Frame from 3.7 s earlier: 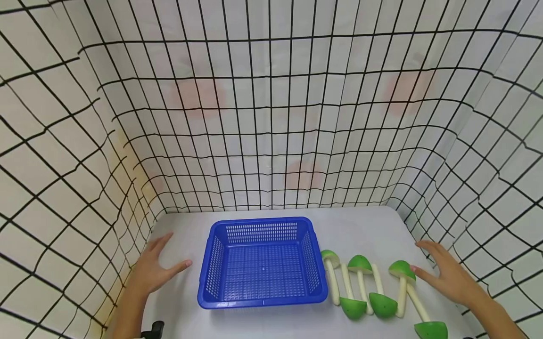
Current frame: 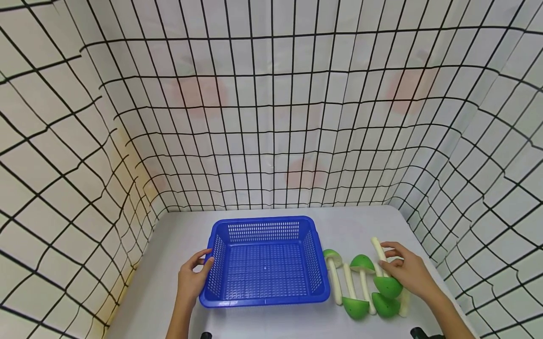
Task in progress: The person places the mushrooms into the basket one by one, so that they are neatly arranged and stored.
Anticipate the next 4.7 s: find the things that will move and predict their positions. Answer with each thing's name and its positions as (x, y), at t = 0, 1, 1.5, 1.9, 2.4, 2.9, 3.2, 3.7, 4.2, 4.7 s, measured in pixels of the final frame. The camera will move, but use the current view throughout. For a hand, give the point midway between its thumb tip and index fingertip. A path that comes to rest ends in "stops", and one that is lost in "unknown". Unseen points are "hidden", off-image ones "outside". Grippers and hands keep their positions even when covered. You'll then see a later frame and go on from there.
green-capped toy mushroom: (385, 271) (350, 255) (332, 248) (319, 248) (305, 250) (289, 253) (282, 252) (270, 253) (255, 259) (241, 268)
right hand: (381, 251) (349, 237) (331, 232) (318, 232) (304, 234) (289, 237) (283, 239) (272, 242) (259, 249) (245, 256)

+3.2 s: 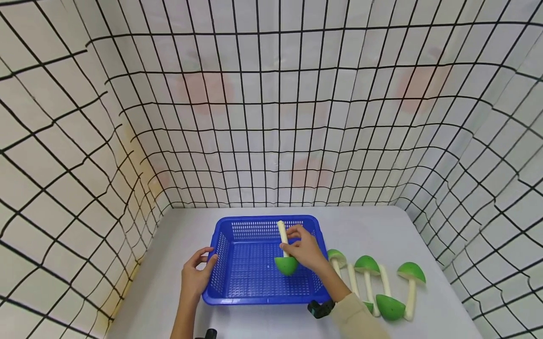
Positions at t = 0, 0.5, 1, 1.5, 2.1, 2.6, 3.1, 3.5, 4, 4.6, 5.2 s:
green-capped toy mushroom: (285, 251) (273, 252) (259, 258) (244, 266) (235, 269) stops
right hand: (287, 239) (276, 241) (263, 247) (248, 255) (240, 259) (238, 262) (240, 260) (249, 254) (264, 249) (286, 250) (318, 239)

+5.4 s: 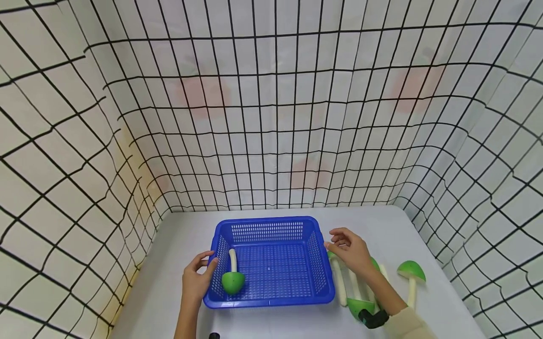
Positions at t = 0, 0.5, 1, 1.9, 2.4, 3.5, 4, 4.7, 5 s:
green-capped toy mushroom: (412, 284) (412, 284) (412, 284) (413, 287) (428, 290) (419, 280) (399, 265) (362, 247) (346, 241)
right hand: (330, 238) (353, 245) (375, 252) (412, 271) (427, 285) (418, 274) (398, 261) (363, 244) (348, 240)

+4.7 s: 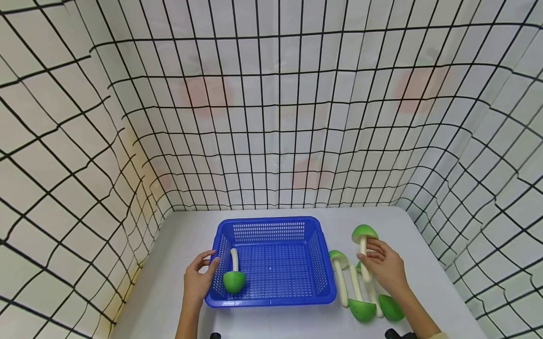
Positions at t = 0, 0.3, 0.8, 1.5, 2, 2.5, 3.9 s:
green-capped toy mushroom: (364, 248) (347, 242) (322, 239) (300, 241) (282, 244) (266, 250) (247, 261)
right hand: (365, 245) (350, 241) (325, 236) (302, 239) (285, 242) (268, 249) (251, 263)

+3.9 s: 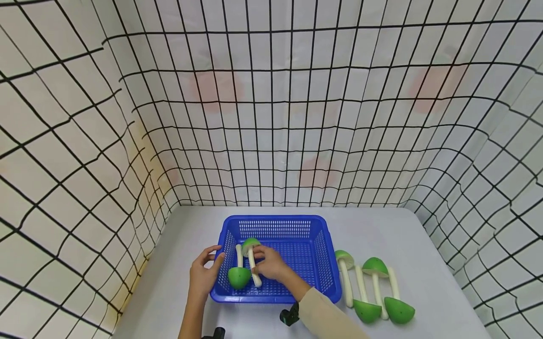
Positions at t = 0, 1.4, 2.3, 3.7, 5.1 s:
green-capped toy mushroom: (396, 297) (396, 297) (396, 297) (396, 297) (408, 291)
right hand: (256, 260) (284, 256) (345, 246) (398, 273) (403, 274)

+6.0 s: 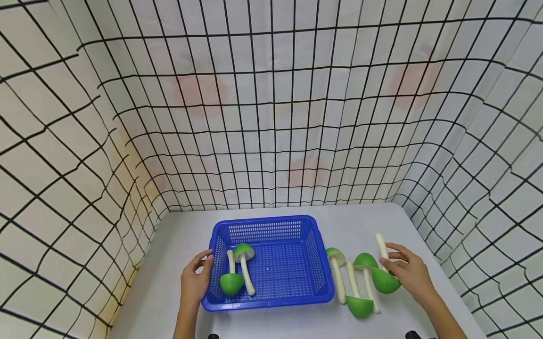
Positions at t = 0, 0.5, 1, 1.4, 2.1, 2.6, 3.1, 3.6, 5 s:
green-capped toy mushroom: (385, 266) (373, 256) (353, 248) (336, 245) (312, 244) (297, 247) (284, 254) (272, 260) (259, 272)
right hand: (384, 249) (374, 239) (354, 232) (337, 230) (314, 230) (299, 235) (285, 241) (273, 249) (263, 264)

